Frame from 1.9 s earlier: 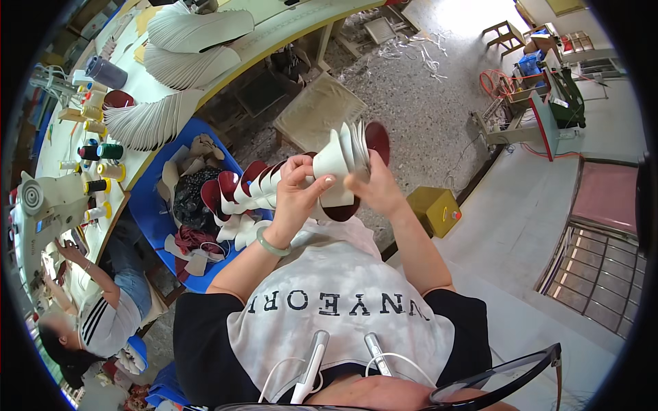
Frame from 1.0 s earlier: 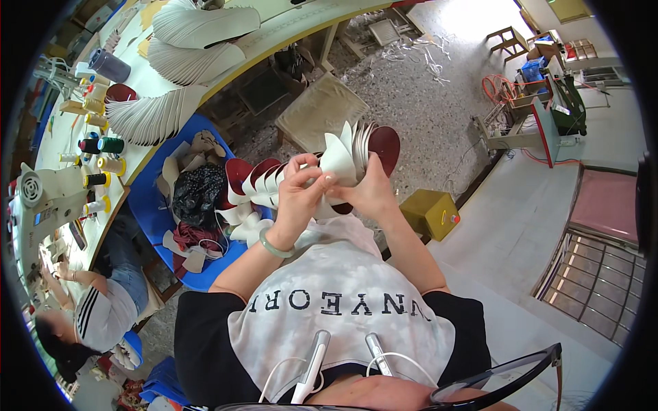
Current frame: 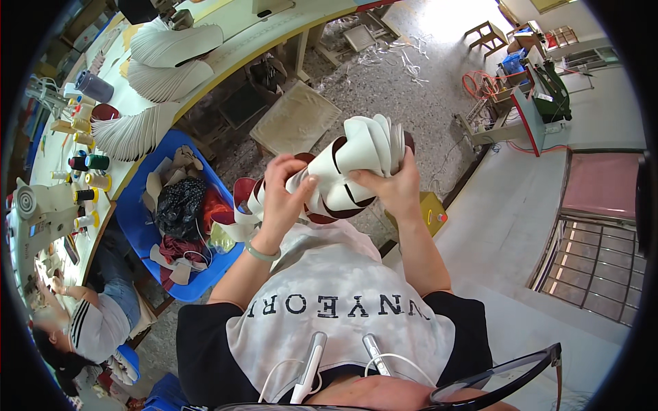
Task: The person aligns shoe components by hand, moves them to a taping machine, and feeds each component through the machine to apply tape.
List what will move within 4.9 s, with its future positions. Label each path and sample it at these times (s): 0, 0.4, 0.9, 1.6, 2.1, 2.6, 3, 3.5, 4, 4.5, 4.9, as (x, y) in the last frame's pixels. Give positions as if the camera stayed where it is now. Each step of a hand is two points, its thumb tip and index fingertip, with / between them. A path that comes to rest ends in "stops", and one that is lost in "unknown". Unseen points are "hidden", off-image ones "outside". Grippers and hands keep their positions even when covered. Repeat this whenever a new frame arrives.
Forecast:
stack of small white and maroon shoe pieces: (358, 162) (397, 152) (410, 154) (413, 150) (407, 150) (408, 151) (405, 145) (403, 161) (407, 159) (413, 151) (405, 153)
left hand: (309, 176)/(304, 167) (357, 185)/(354, 181) (365, 171)/(366, 164) (388, 168)/(381, 164) (377, 165)/(376, 162) (367, 171)/(364, 172) (384, 172)/(377, 171) (384, 173)/(378, 167) (374, 184)/(371, 178) (386, 179)/(380, 171) (357, 174)/(351, 169)
right hand: (352, 172)/(379, 146) (395, 156)/(417, 136) (410, 161)/(430, 142) (406, 165)/(424, 146) (402, 156)/(416, 144) (402, 164)/(424, 144) (399, 162)/(417, 145) (399, 168)/(413, 147) (410, 169)/(422, 147) (406, 171)/(416, 152) (402, 163)/(419, 145)

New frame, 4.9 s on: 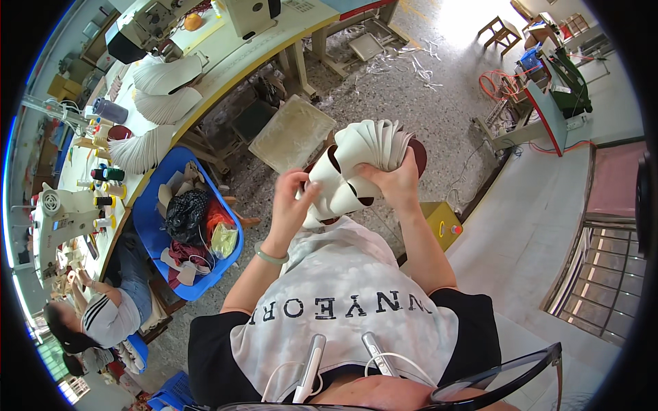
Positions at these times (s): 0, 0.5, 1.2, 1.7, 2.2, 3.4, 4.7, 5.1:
stack of small white and maroon shoe pieces: (365, 156) (389, 142) (345, 172) (367, 159) (348, 173) (352, 170) (358, 166) (350, 155)
left hand: (312, 181)/(310, 177) (322, 181)/(320, 181) (310, 183)/(300, 175) (315, 194)/(315, 193) (326, 193)/(321, 192) (318, 193)/(318, 195) (304, 201)/(311, 206) (313, 203)/(310, 189)
right hand: (359, 167)/(384, 146) (384, 149)/(412, 142) (349, 174)/(361, 157) (375, 150)/(388, 141) (340, 187)/(364, 166) (338, 191)/(369, 168) (347, 180)/(375, 160) (344, 162)/(371, 148)

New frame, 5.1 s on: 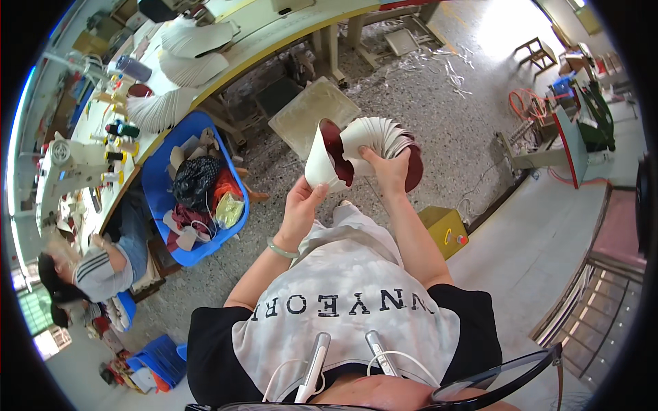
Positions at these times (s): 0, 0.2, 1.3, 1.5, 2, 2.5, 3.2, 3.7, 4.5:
stack of small white and maroon shoe pieces: (370, 144) (360, 138) (215, 229) (220, 225) (206, 227) stops
stack of large white and maroon shoe uppers: (193, 37) (193, 37) (193, 37) (193, 37) (187, 38) (188, 40) (162, 46) (134, 44) (468, 113)
stack of large white and maroon shoe uppers: (192, 69) (192, 69) (192, 69) (192, 69) (192, 69) (199, 70) (207, 59) (211, 45) hidden
left hand: (325, 185)/(324, 171) (305, 187)/(301, 173) (202, 250)/(205, 250) (205, 243)/(200, 241) (210, 188)/(203, 188) (211, 58)/(221, 58) (190, 72)/(211, 56) (179, 81)/(194, 65) (457, 83)/(450, 98)
right hand: (363, 150)/(392, 140) (347, 155)/(380, 138) (202, 242)/(209, 224) (210, 228)/(221, 223) (203, 60)/(189, 30) (177, 28)/(189, 19) (143, 62)/(149, 50) (124, 68)/(128, 45) (485, 107)/(469, 99)

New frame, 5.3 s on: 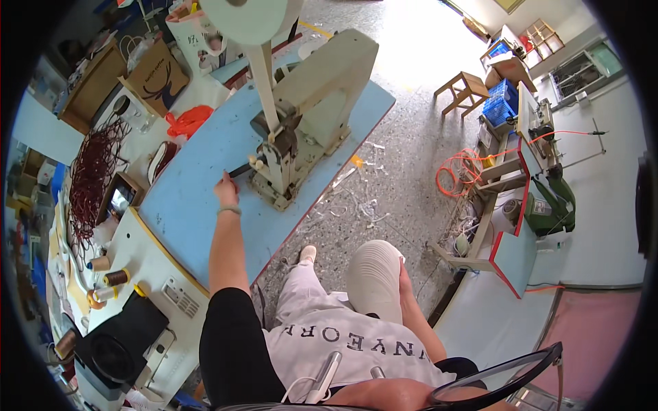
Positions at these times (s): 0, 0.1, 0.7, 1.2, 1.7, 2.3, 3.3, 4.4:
stack of large white and maroon shoe uppers: (374, 277) (374, 271) (407, 257) (434, 245) (467, 198) (499, 216) (403, 292) (179, 305)
stack of large white and maroon shoe uppers: hidden hidden hidden hidden (432, 246) (435, 241) (346, 315) (198, 335)
left hand: (224, 171)/(232, 179) (227, 167)/(234, 177) (320, 205)/(311, 188) (395, 267)/(382, 244) (445, 259)/(421, 239) (449, 261)/(407, 227) (372, 315)/(311, 328) (222, 345)/(190, 344)

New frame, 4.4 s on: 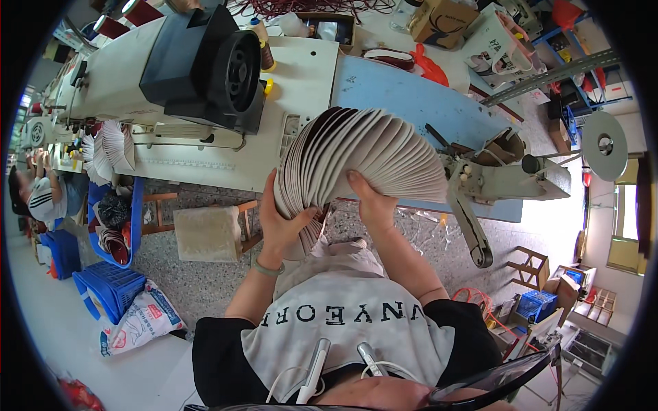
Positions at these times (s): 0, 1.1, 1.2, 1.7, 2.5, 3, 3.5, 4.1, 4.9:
stack of large white and maroon shoe uppers: (370, 149) (456, 207) (481, 235) (513, 301) (494, 250) (508, 268) (504, 270) (502, 278) (494, 249)
stack of large white and maroon shoe uppers: (303, 180) (280, 124) (285, 122) (290, 124) stops
left hand: (311, 210)/(274, 173) (257, 133)/(260, 138) (265, 132)/(260, 143) (391, 210)/(393, 196) (474, 280)/(473, 250) (468, 282)/(466, 249) (472, 269)/(473, 242) (471, 268)/(477, 250) (481, 247)/(484, 231)
right hand: (352, 176)/(362, 159) (473, 235)/(472, 205) (488, 268)/(495, 242) (506, 290)/(520, 285) (507, 306)/(539, 293) (519, 283)/(525, 276) (512, 285)/(520, 277) (516, 307)/(516, 289) (512, 308)/(516, 291)

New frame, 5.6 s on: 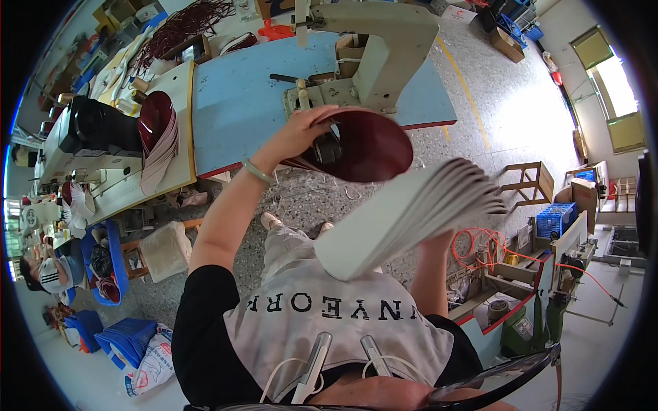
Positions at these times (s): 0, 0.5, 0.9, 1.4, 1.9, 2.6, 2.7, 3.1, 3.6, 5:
stack of large white and maroon shoe uppers: (355, 146) (362, 150) (357, 151) (346, 145) (334, 131) (321, 125) stops
stack of large white and maroon shoe uppers: (157, 136) (157, 136) (157, 136) (157, 136) (157, 136) (160, 135) (168, 131) (216, 121) (373, 180) (380, 151)
left hand: (330, 127)/(339, 109) (308, 119)/(312, 106) (320, 159)/(312, 124) (323, 131)/(329, 112) (309, 122)/(306, 103) (162, 173)/(167, 176) (167, 171)/(170, 172) (190, 166)/(193, 128) (319, 183)/(331, 141) (298, 160)/(311, 149)
right hand: (446, 212)/(443, 192) (386, 165)/(389, 156) (373, 167)/(380, 160) (349, 170)/(352, 166) (337, 171)/(332, 170) (169, 140)/(191, 139) (182, 143)/(201, 137) (243, 154)/(261, 138) (384, 210)/(404, 203) (392, 190)/(406, 181)

